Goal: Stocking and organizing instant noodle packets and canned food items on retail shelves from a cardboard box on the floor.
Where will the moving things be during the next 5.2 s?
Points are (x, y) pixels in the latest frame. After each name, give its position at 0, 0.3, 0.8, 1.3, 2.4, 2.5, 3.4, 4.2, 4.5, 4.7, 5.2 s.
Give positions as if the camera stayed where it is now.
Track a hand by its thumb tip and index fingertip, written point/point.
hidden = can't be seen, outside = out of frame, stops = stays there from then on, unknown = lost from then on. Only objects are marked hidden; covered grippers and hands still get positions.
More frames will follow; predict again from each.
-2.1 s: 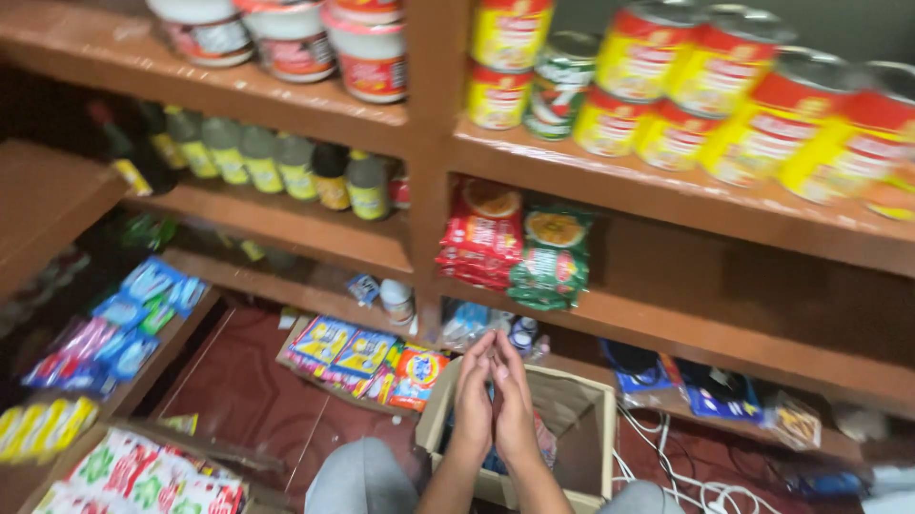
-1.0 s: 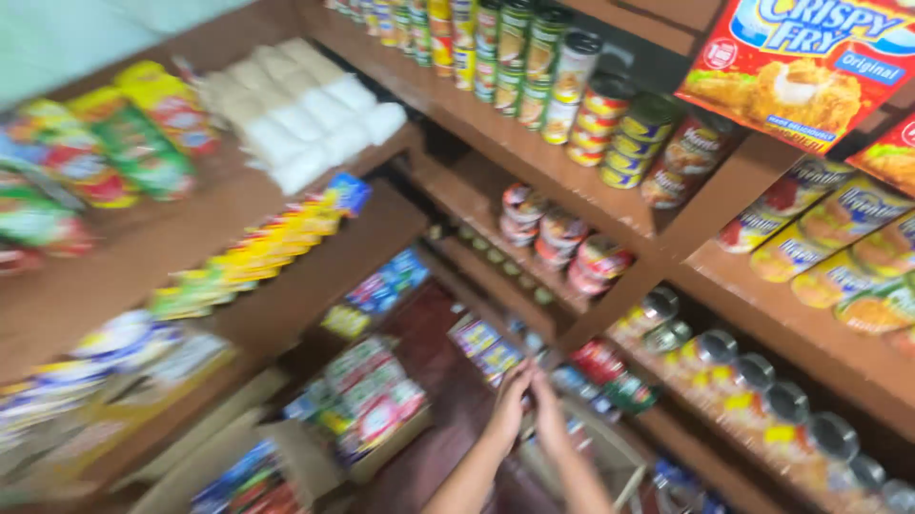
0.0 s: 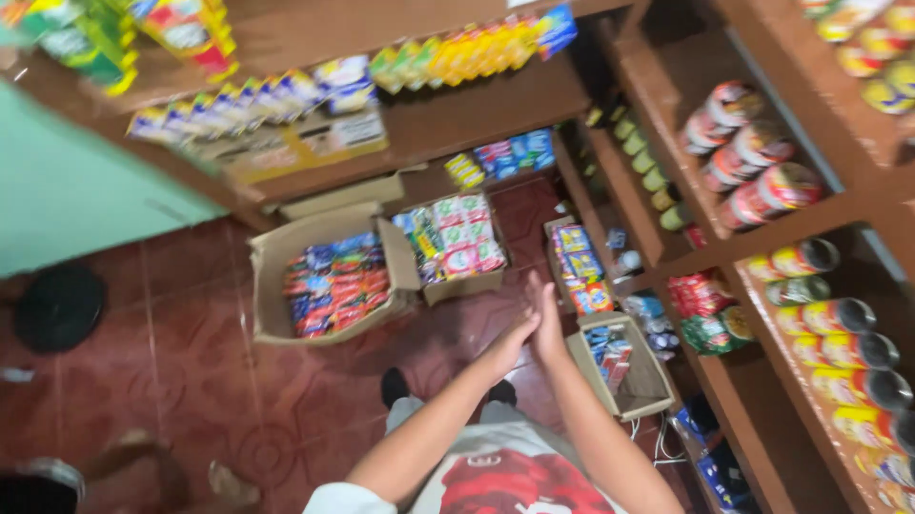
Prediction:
left hand: (533, 314)/(537, 302) (450, 312)/(463, 303) (326, 315)/(332, 317) (284, 273)/(314, 282) (128, 289)/(164, 283) (123, 293)/(158, 289) (270, 292)/(271, 289) (274, 299)/(273, 288) (260, 284)/(266, 276) (270, 298)/(272, 288) (266, 288)/(270, 279)
right hand: (551, 287)/(530, 276) (492, 273)/(480, 259) (409, 274)/(376, 293) (342, 239)/(333, 240) (284, 259)/(274, 261) (278, 267)/(268, 269) (299, 284)/(302, 286) (311, 291)/(314, 282) (319, 297)/(317, 281) (329, 288)/(328, 276) (331, 293)/(332, 289)

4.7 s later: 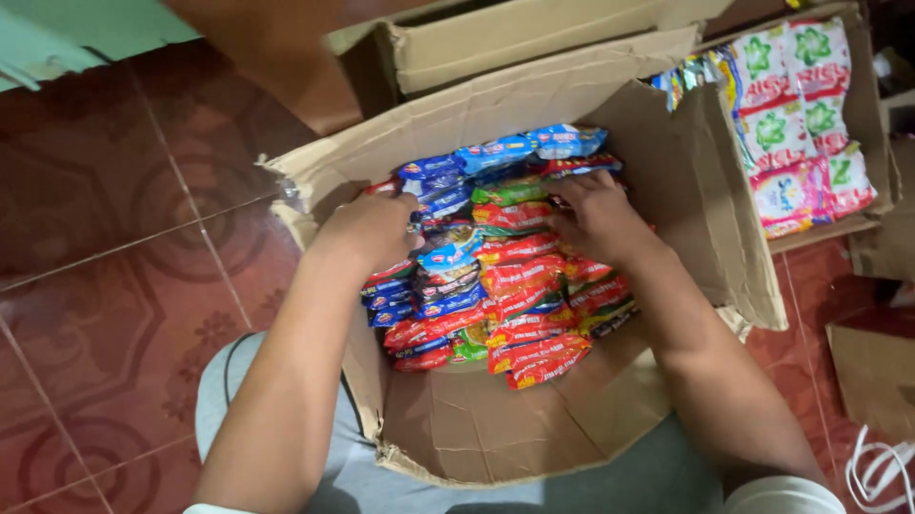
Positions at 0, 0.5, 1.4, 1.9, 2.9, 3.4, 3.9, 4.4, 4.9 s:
green Pancit Canton noodle packet: (509, 191) (509, 191) (509, 191) (537, 210) (443, 172) (428, 171) (434, 189) (485, 171) (506, 184)
green Pancit Canton noodle packet: (470, 344) (470, 344) (470, 344) (470, 344) (470, 344) (452, 332) (424, 313) (468, 279) (468, 279)
left hand: (413, 245)/(409, 212) (396, 214)/(399, 185) (484, 199)/(496, 187) (541, 219)/(542, 193) (441, 138)/(424, 121) (431, 136)/(411, 114) (442, 164)/(422, 141) (455, 154)/(449, 128) (460, 141)/(457, 154)
right hand: (551, 224)/(547, 189) (549, 232)/(543, 220) (538, 250)/(534, 196) (538, 229)/(530, 194) (495, 380)/(488, 377) (447, 344)/(447, 333) (459, 337)/(442, 292) (536, 177)/(514, 153) (583, 154)/(549, 149)

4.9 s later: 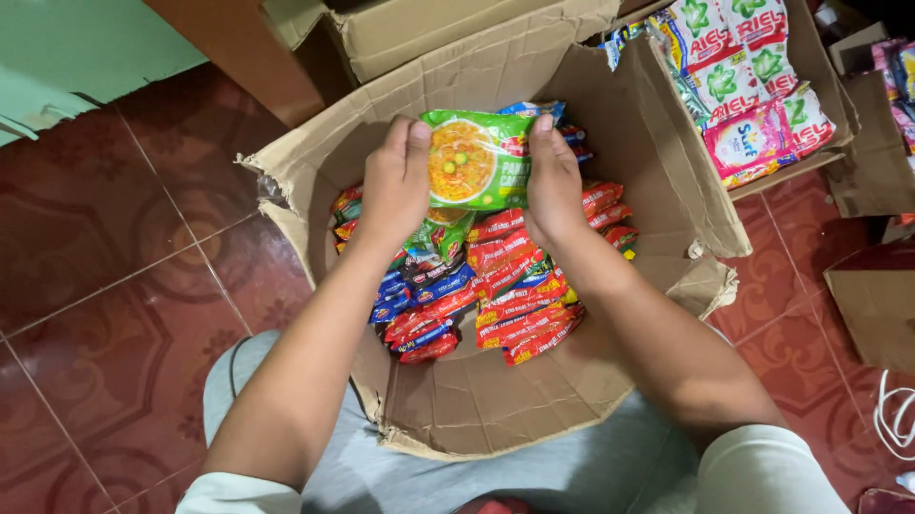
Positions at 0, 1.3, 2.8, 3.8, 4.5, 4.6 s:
green Pancit Canton noodle packet: (478, 161) (478, 162) (469, 167) (679, 124) hidden hidden
left hand: (426, 126)/(428, 141) (400, 127)/(417, 142) (366, 142)/(452, 107) (511, 29)/(643, 38) unknown
right hand: (545, 120)/(513, 122) (560, 118)/(518, 124) (554, 115)/(484, 113) outside/(763, 25) unknown

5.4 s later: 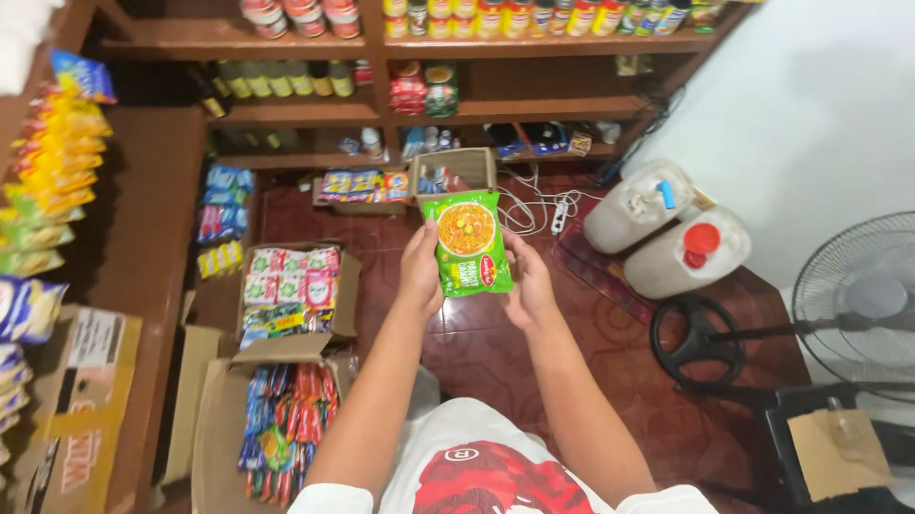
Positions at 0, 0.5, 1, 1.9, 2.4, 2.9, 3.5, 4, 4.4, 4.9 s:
green Pancit Canton noodle packet: (467, 243) (535, 183) (558, 109) (566, 63) (555, 75) (514, 84) (486, 81) stops
left hand: (429, 222)/(450, 215) (519, 134)/(535, 138) (547, 46)/(560, 50) outside/(575, 7) (561, 20)/(558, 26) (514, 57)/(498, 55) (505, 111)/(495, 90) stops
right hand: (518, 240)/(491, 227) (576, 148)/(560, 141) (602, 58)/(592, 56) outside (593, 12)/(585, 13) (532, 48)/(535, 44) (496, 74)/(501, 62) stops

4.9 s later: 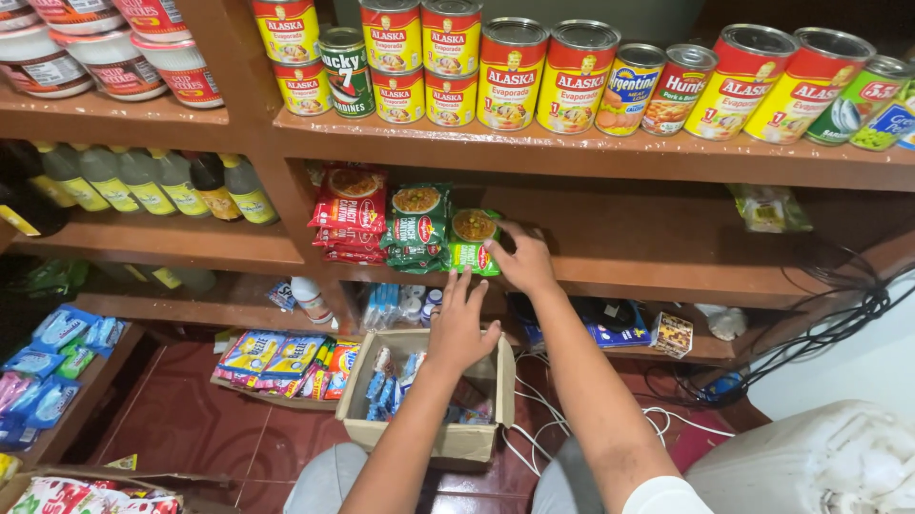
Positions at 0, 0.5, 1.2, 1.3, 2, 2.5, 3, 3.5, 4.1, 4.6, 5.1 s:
left hand: (496, 329)/(484, 286) (474, 302)/(461, 276) (396, 277)/(433, 268) (350, 232)/(398, 224) unknown
right hand: (486, 241)/(497, 219) (503, 255)/(504, 237) (464, 267)/(457, 250) (438, 216)/(426, 208) unknown

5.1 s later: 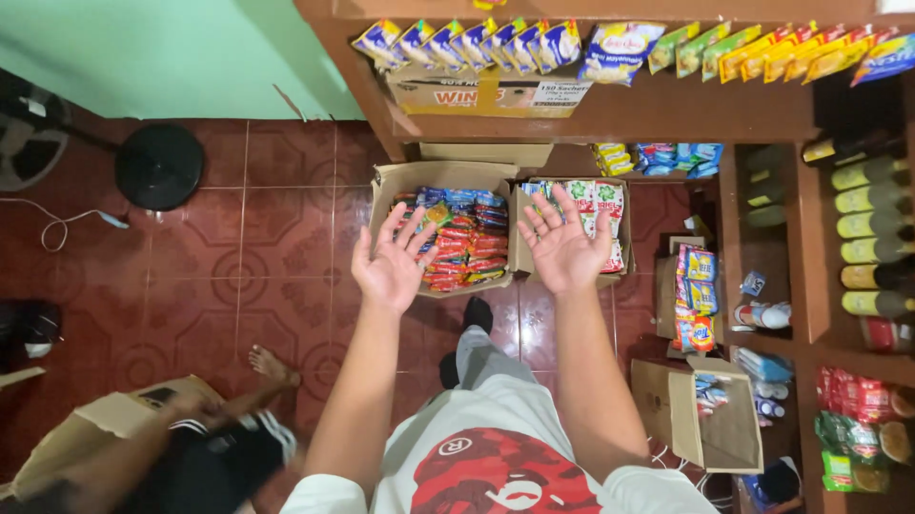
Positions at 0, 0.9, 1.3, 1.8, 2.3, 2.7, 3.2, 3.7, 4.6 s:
green Pancit Canton noodle packet: (435, 216) (435, 216) (435, 216) (435, 216) (435, 216) (435, 216) (414, 258) (423, 251) (450, 260)
left hand: (360, 227)/(401, 203) (333, 127)/(378, 129) (331, 129)/(371, 139) (356, 143)/(388, 158) (373, 170)/(390, 185) (397, 227)/(405, 232) (416, 253)/(415, 243) (427, 249)/(430, 233) (444, 243)/(444, 244)
right hand: (608, 211)/(556, 187) (484, 168)/(448, 140) (499, 244)/(475, 205) (505, 305)/(496, 259) (444, 330)/(452, 290) (439, 281)/(432, 264) (429, 260)/(432, 262) (412, 256)/(432, 265) (464, 273)/(467, 268)

